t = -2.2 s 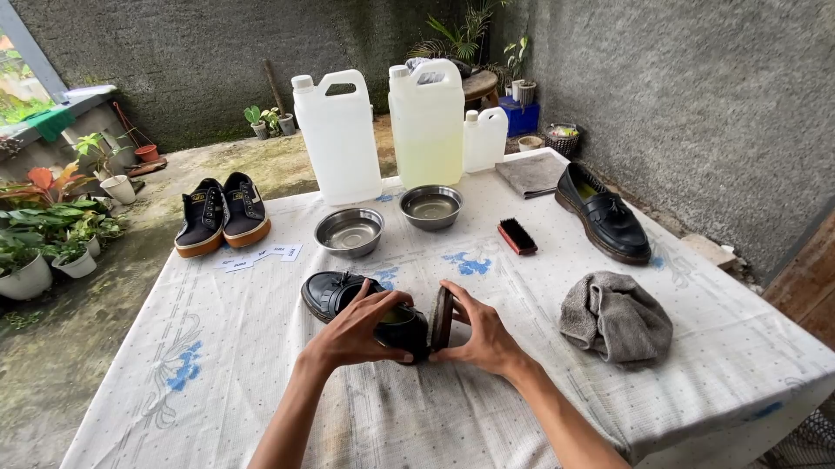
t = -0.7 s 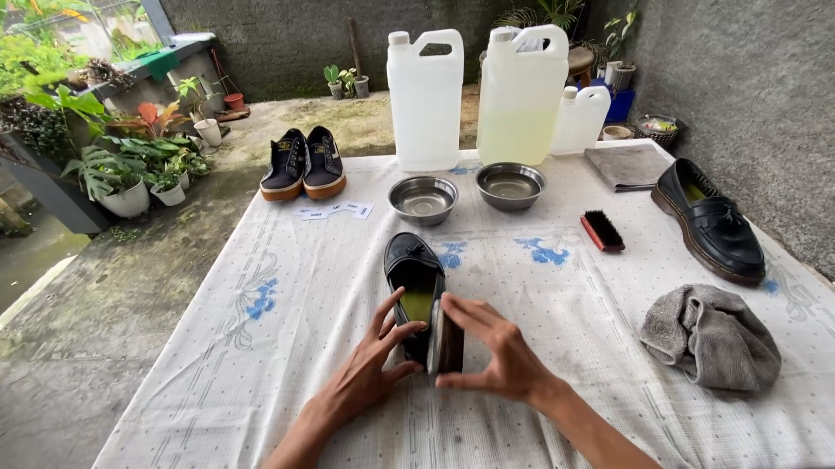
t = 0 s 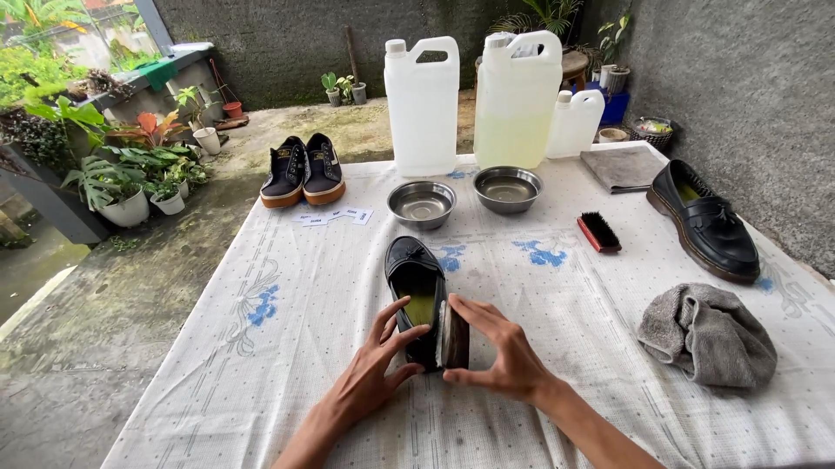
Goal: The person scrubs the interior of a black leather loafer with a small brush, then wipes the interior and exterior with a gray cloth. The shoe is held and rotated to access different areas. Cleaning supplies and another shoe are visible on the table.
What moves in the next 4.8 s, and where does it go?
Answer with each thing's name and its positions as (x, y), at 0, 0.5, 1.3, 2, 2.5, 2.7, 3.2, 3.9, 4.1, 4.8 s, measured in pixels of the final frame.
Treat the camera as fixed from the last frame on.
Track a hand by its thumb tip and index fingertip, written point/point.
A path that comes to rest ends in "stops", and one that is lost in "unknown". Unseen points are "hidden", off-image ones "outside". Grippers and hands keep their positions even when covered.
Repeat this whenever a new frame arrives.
dark scrub brush with pale bristles: (453, 336) (445, 347) (448, 344) (453, 319) (448, 317) (459, 312) (454, 317) (468, 325) (464, 329) (454, 333)
right hand: (441, 377)/(450, 300) (436, 395)/(438, 307) (434, 389)/(446, 307) (433, 342)/(453, 296) (425, 331)/(449, 294) (432, 326)/(456, 297) (428, 326)/(452, 298) (444, 333)/(469, 306) (439, 352)/(463, 310) (429, 373)/(461, 324)

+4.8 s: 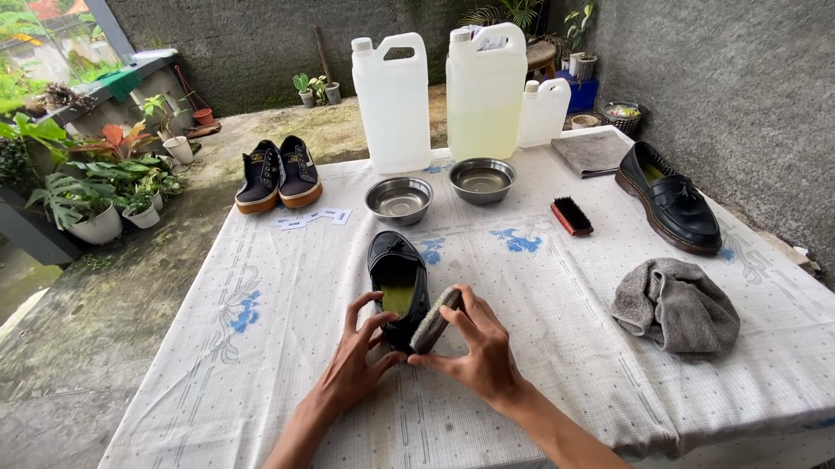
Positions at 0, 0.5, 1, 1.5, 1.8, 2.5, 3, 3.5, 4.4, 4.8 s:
black leather tassel loafer: (399, 288) (390, 282) (386, 280) (388, 277) (388, 277) (382, 291) stops
dark scrub brush with pale bristles: (436, 320) (448, 309) (461, 300) (465, 296) (467, 295) (430, 320) (424, 308) (419, 325) (418, 335) (428, 329)
left hand: (402, 353)/(398, 318) (408, 356)/(408, 303) (390, 331)/(419, 292) (406, 338)/(423, 286) (408, 340)/(422, 288) (393, 366)/(392, 311) (393, 362)/(385, 318) (393, 360)/(384, 317) (396, 358)/(390, 310) (405, 356)/(399, 303)
right hand: (414, 360)/(441, 311) (421, 336)/(452, 299) (433, 324)/(470, 287) (435, 318)/(472, 289) (439, 316)/(474, 290) (422, 363)/(431, 301) (409, 346)/(420, 281) (412, 370)/(407, 293) (401, 375)/(419, 300) (408, 343)/(433, 299)

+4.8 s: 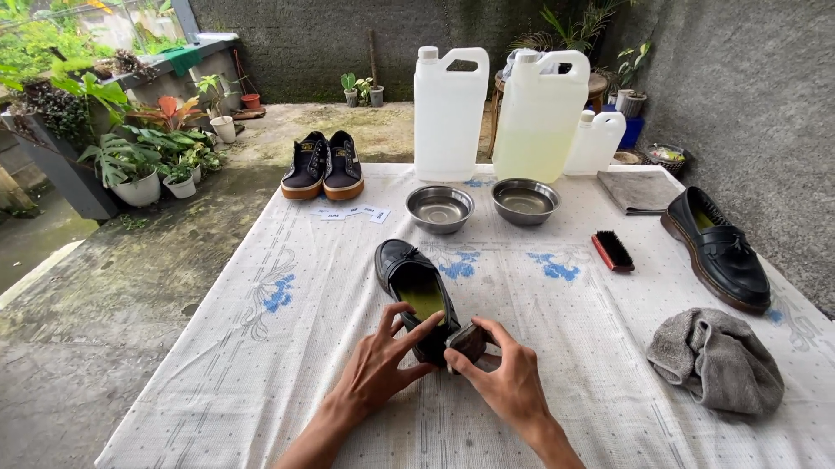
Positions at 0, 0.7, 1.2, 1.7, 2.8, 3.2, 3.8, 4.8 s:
dark scrub brush with pale bristles: (466, 345) (467, 331) (473, 330) (474, 334) (463, 330) (462, 331) (470, 331) (485, 335)
right hand: (447, 356)/(473, 317) (457, 318)/(467, 327) (461, 320)/(474, 327) (462, 333)/(478, 326) (434, 364)/(478, 323) (434, 363)/(474, 321) (440, 361)/(479, 318) (460, 362)/(487, 316)

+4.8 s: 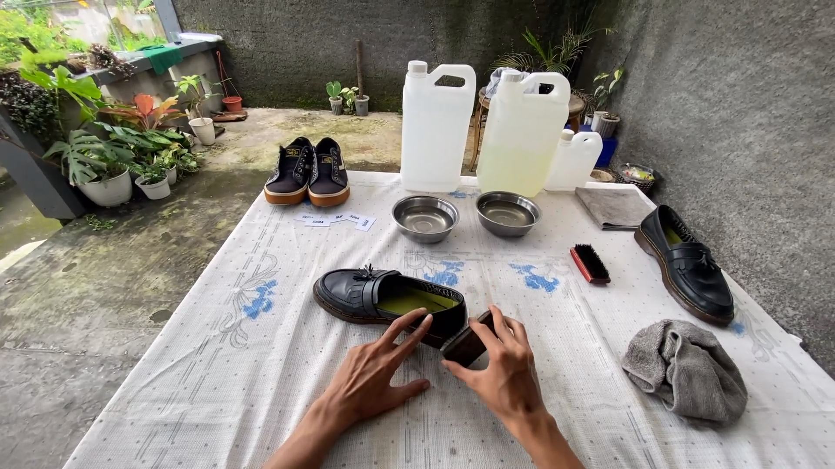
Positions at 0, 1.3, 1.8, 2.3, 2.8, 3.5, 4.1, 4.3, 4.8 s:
black leather tassel loafer: (390, 302) (390, 301) (386, 312) (388, 315) (386, 316) stops
dark scrub brush with pale bristles: (468, 339) (467, 325) (469, 333) (471, 331) (468, 325) (461, 336) (444, 343) (446, 351) (445, 350)
left hand: (428, 384)/(429, 314) (425, 379)/(425, 311) (419, 361)/(420, 319) (420, 359)/(423, 325) (417, 358)/(431, 329) (428, 384)/(433, 335) (430, 386)/(426, 315) (428, 384)/(424, 315) (430, 388)/(415, 302)
right hand: (444, 366)/(471, 320) (451, 353)/(468, 301) (451, 366)/(465, 306) (457, 362)/(469, 302) (452, 355)/(471, 295) (448, 373)/(464, 297) (427, 386)/(448, 308) (431, 390)/(439, 319) (439, 376)/(435, 321)

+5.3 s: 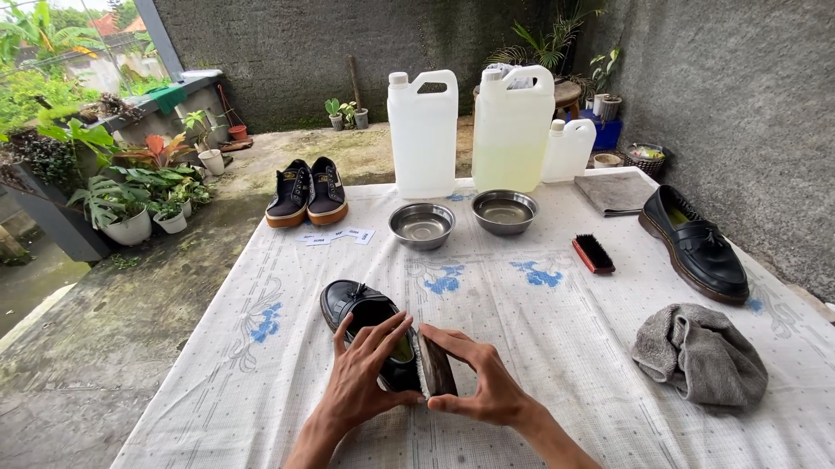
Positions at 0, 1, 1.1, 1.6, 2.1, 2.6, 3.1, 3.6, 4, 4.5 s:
black leather tassel loafer: (373, 335) (372, 335) (371, 336) (368, 336) (368, 336) (370, 336) (374, 336) (380, 336) (381, 333) (387, 319)
dark scrub brush with pale bristles: (434, 367) (442, 370) (431, 366) (425, 367) (430, 372) (455, 349) (536, 338) (556, 358) stops
crumpled gray cloth: (699, 357) (699, 357) (699, 357) (699, 357) (699, 357) (699, 357) (699, 357) (699, 357) (691, 352) (618, 321)
left hand: (429, 403)/(409, 318) (428, 401)/(410, 320) (428, 401)/(410, 319) (427, 401)/(408, 320) (428, 403)/(410, 320) (426, 405)/(407, 322) (428, 403)/(414, 327) (428, 403)/(416, 331) (431, 397)/(424, 325) (466, 372)/(450, 306)
right hand: (426, 406)/(422, 325) (432, 408)/(427, 338) (426, 407)/(421, 331) (416, 409)/(411, 340) (421, 420)/(420, 348) (469, 357)/(452, 328) (537, 355)/(533, 320) (560, 398)/(565, 345) (660, 364)/(663, 324) (670, 290)/(660, 284)

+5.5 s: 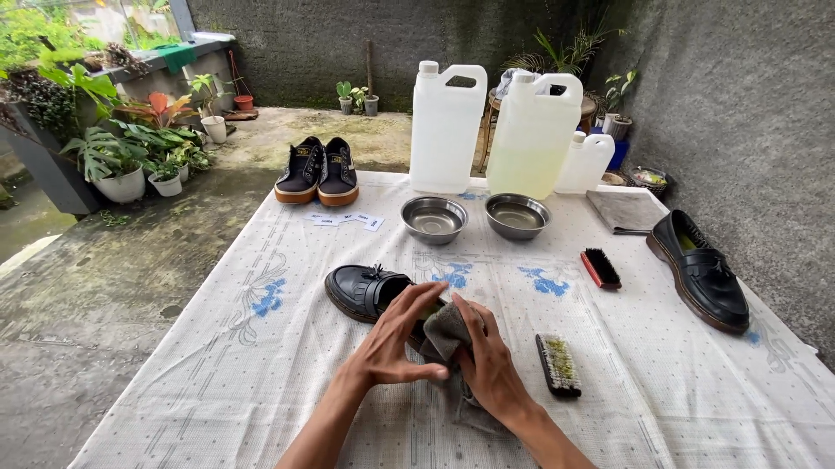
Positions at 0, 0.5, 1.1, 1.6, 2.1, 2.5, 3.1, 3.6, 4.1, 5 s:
black leather tassel loafer: (395, 304) (396, 304) (393, 303) (390, 299) (386, 302) (387, 302) (387, 303) (382, 299) (373, 301) (375, 301)
crumpled gray cloth: (457, 354) (457, 371) (479, 359) (458, 354) (478, 363) (479, 355) (467, 354) (452, 340) (448, 347) (454, 355)
left hand: (446, 377)/(447, 283) (433, 344)/(444, 281) (426, 327)/(438, 278) (423, 323)/(429, 268) (427, 328)/(432, 271) (427, 327)/(431, 270) (430, 335)/(435, 276) (422, 325)/(432, 276) (417, 324)/(425, 272) (407, 312)/(420, 269)
right hand: (456, 343)/(456, 297) (472, 355)/(441, 331) (476, 330)/(463, 304) (430, 350)/(470, 283) (459, 335)/(479, 305) (459, 327)/(487, 299) (463, 318)/(478, 279) (428, 335)/(451, 278) (431, 338)/(450, 292) (442, 326)/(456, 281)

